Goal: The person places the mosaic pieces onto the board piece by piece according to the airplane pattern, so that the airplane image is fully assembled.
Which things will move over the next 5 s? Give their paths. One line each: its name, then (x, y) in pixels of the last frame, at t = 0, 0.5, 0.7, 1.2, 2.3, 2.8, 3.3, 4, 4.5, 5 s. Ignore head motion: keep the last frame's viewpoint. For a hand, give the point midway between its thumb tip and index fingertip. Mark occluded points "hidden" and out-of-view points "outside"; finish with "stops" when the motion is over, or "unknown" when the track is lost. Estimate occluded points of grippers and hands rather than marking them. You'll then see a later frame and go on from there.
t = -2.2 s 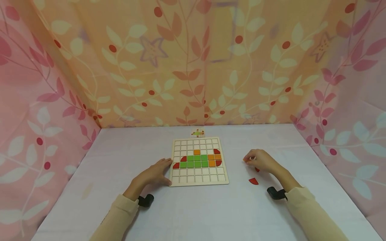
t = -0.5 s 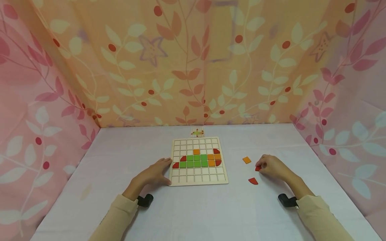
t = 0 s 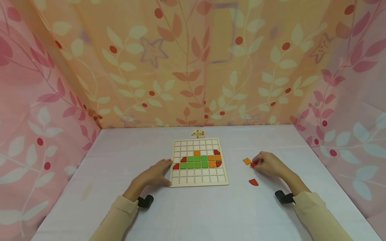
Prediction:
red quarter-circle mosaic piece: (254, 164) (243, 156) (238, 152) (229, 144) (206, 143) (199, 145) (197, 147) stops
right hand: (254, 166) (242, 158) (237, 155) (229, 146) (205, 145) (197, 148) (195, 149) (196, 147) (208, 146) (223, 151)

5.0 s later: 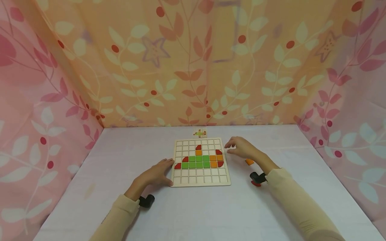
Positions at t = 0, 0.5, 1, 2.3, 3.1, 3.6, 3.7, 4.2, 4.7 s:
orange square mosaic piece: (249, 162) (249, 162) (249, 161) (244, 160) (222, 165) (212, 168) (210, 168) (203, 168) (200, 170)
right hand: (225, 151) (237, 156) (247, 163) (241, 163) (219, 168) (209, 170) (207, 170) (199, 172) (195, 174)

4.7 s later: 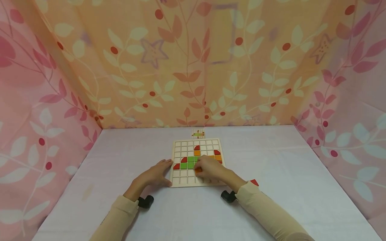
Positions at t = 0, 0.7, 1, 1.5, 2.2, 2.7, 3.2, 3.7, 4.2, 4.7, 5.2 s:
red quarter-circle mosaic piece: (255, 182) (255, 182) (254, 182) (253, 181) (252, 181) (253, 182) (251, 181) (238, 178) (224, 175) (212, 175) (212, 175)
right hand: (194, 174) (200, 172) (213, 172) (234, 177) (248, 185) (253, 186) (252, 185) (238, 181) (224, 178) (211, 177) (211, 179)

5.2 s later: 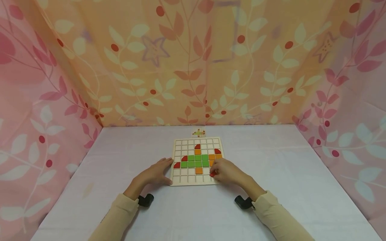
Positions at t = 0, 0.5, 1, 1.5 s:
red quarter-circle mosaic piece: (212, 174) (206, 175) (200, 175) (200, 175)
right hand: (211, 178) (205, 178) (198, 180) (197, 180)

